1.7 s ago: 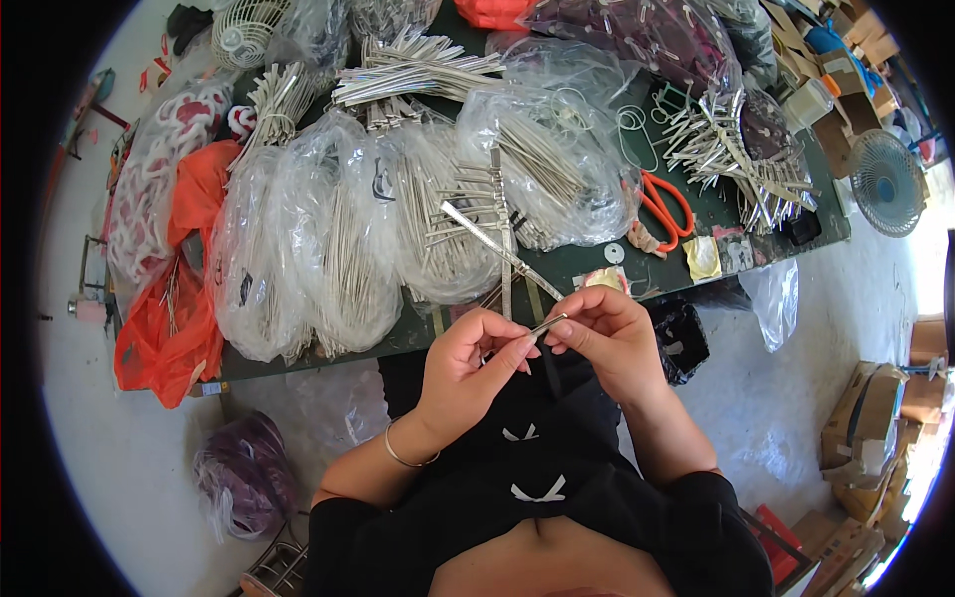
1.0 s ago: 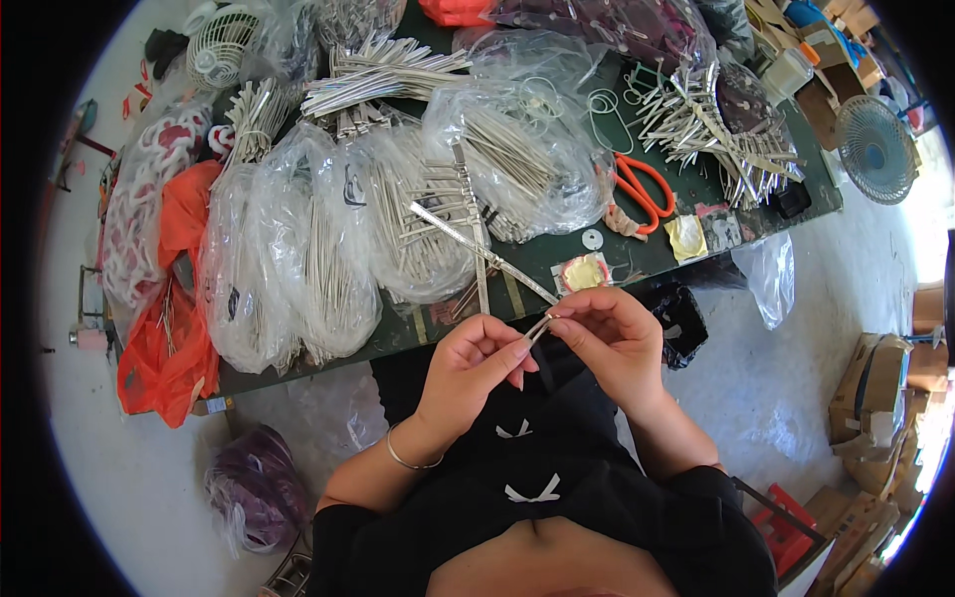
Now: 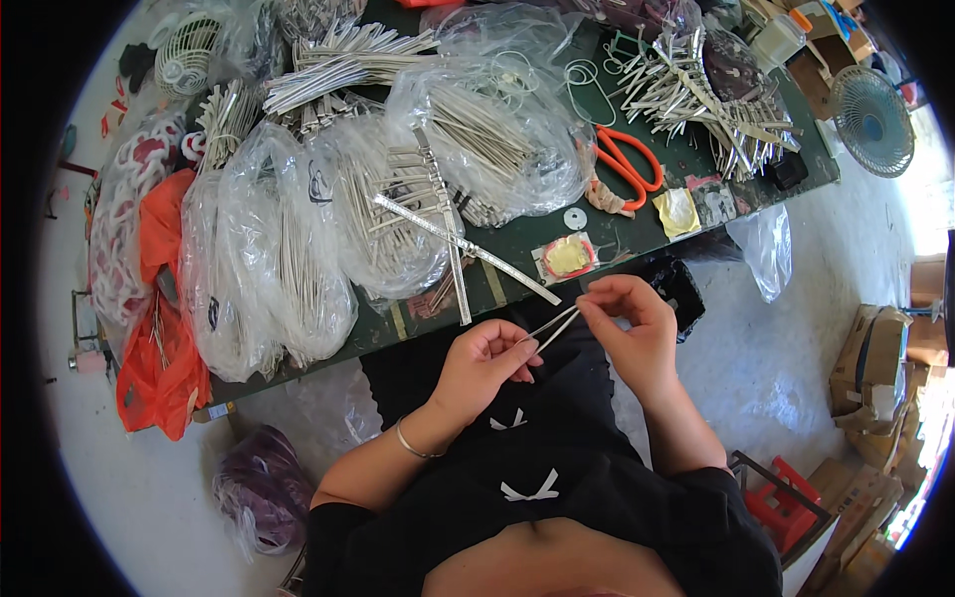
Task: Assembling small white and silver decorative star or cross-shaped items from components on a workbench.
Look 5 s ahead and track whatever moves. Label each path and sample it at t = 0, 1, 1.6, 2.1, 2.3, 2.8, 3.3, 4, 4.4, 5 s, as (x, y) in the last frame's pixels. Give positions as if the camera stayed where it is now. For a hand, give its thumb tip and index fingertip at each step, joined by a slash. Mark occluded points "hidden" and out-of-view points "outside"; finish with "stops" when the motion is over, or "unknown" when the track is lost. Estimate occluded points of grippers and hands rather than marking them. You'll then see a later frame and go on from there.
crossed silver bands with knotted fringe: (452, 239) (447, 246) (453, 241) (463, 240) (465, 248) (473, 256) (481, 247) (462, 253) stops
thin silver strip: (555, 325) (502, 315) (504, 308) (504, 319) (513, 328) (526, 314) (527, 314) (505, 292) (497, 285) (492, 278)
left hand: (531, 342)/(528, 343) (509, 310)/(521, 307) (488, 321)/(497, 316) (410, 291)/(424, 275) (474, 289)/(490, 283) (526, 323)/(531, 321) (529, 329)/(528, 324) (495, 302)/(505, 303) (494, 293)/(505, 294) (498, 290)/(502, 287)
right hand: (584, 309)/(591, 288) (545, 309)/(552, 282) (490, 258)/(489, 273) (503, 255)/(506, 278) (508, 260)/(509, 283) (511, 278)/(506, 292) (517, 267)/(512, 277) (530, 302)/(526, 290) (535, 304)/(516, 285) (496, 296)/(495, 283)

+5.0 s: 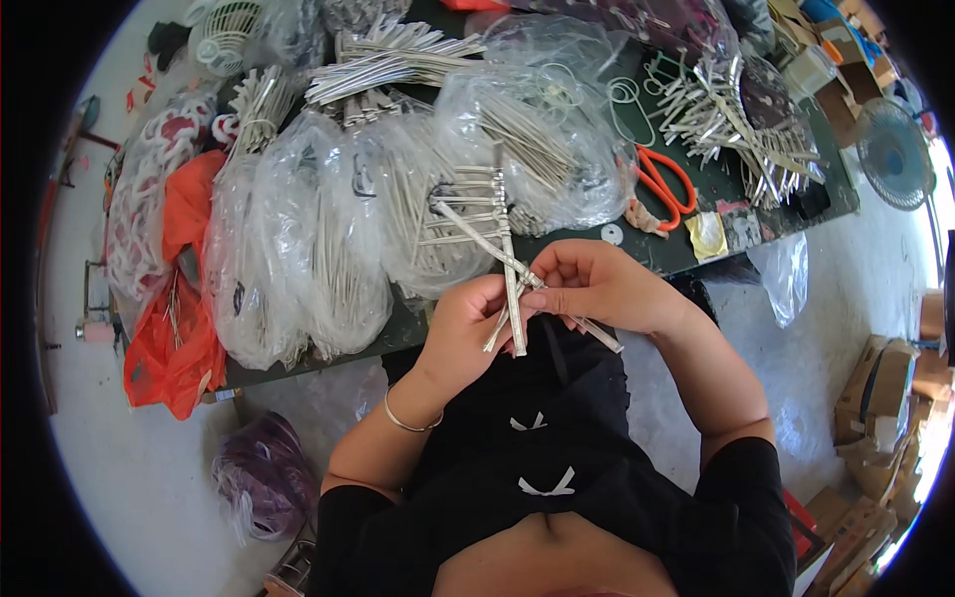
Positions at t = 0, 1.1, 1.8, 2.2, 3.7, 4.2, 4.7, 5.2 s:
crossed silver bands with knotted fringe: (509, 260) (517, 240) (500, 244) stops
thin silver strip: hidden hidden (501, 277) (508, 325) (569, 407) (575, 362) (587, 325) (559, 308)
left hand: (535, 299)/(538, 296) (343, 265)/(334, 261) (447, 340)/(441, 330) (427, 324)/(429, 316) (568, 387)/(587, 405) (570, 375)/(578, 372) (558, 337)/(558, 345) (535, 324)/(555, 316)
right hand: (534, 305)/(531, 292) (543, 279)/(545, 245) (486, 303)/(464, 286) (595, 340)/(577, 328) (592, 390)/(582, 382) (587, 362)/(583, 355) (615, 311)/(617, 304) (581, 286)/(585, 275)

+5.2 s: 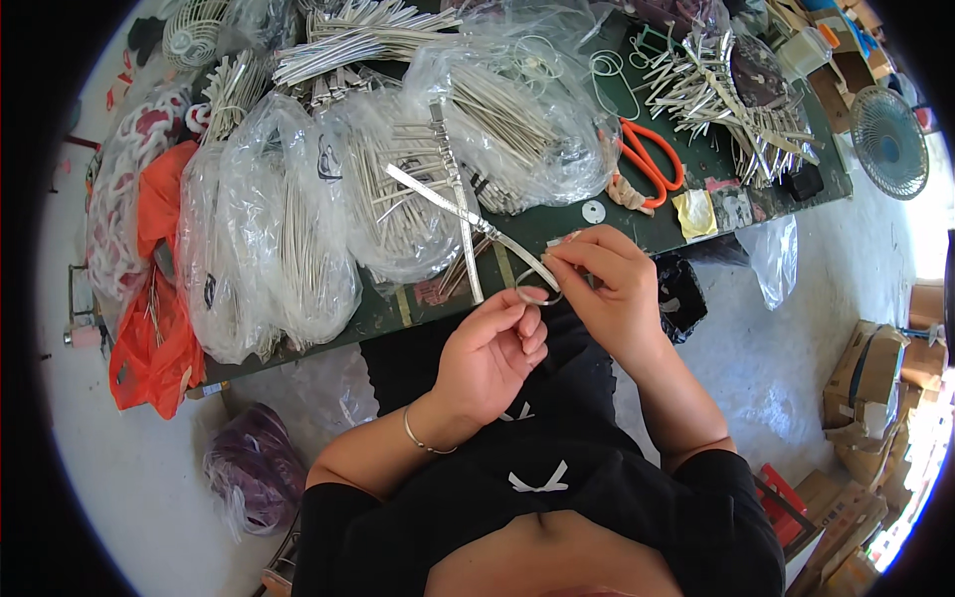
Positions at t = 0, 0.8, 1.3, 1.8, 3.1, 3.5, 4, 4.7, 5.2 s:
crossed silver bands with knotted fringe: (464, 215) (457, 223) (461, 230) (502, 220) (477, 246) (476, 246) (475, 250) (471, 240) (472, 241)
thin silver strip: hidden hidden hidden (487, 278) (487, 310) stops
thin silver strip: (537, 290) (508, 294) (522, 304) (519, 300) (529, 296) (530, 292) (523, 302) stops
left hand: (511, 307)/(533, 298) (508, 289)/(527, 289) (522, 309)/(530, 301) (496, 322)/(503, 318) (517, 303)/(523, 304) (515, 297)/(523, 300) (519, 311)/(530, 301) (513, 293)/(525, 292) (516, 296)/(525, 292)
right hand: (560, 266)/(564, 254) (545, 290)/(540, 276) (542, 269)/(534, 261) (537, 245)/(529, 269) (548, 308)/(548, 292) (546, 302)/(542, 281) (550, 282)/(537, 269) stops

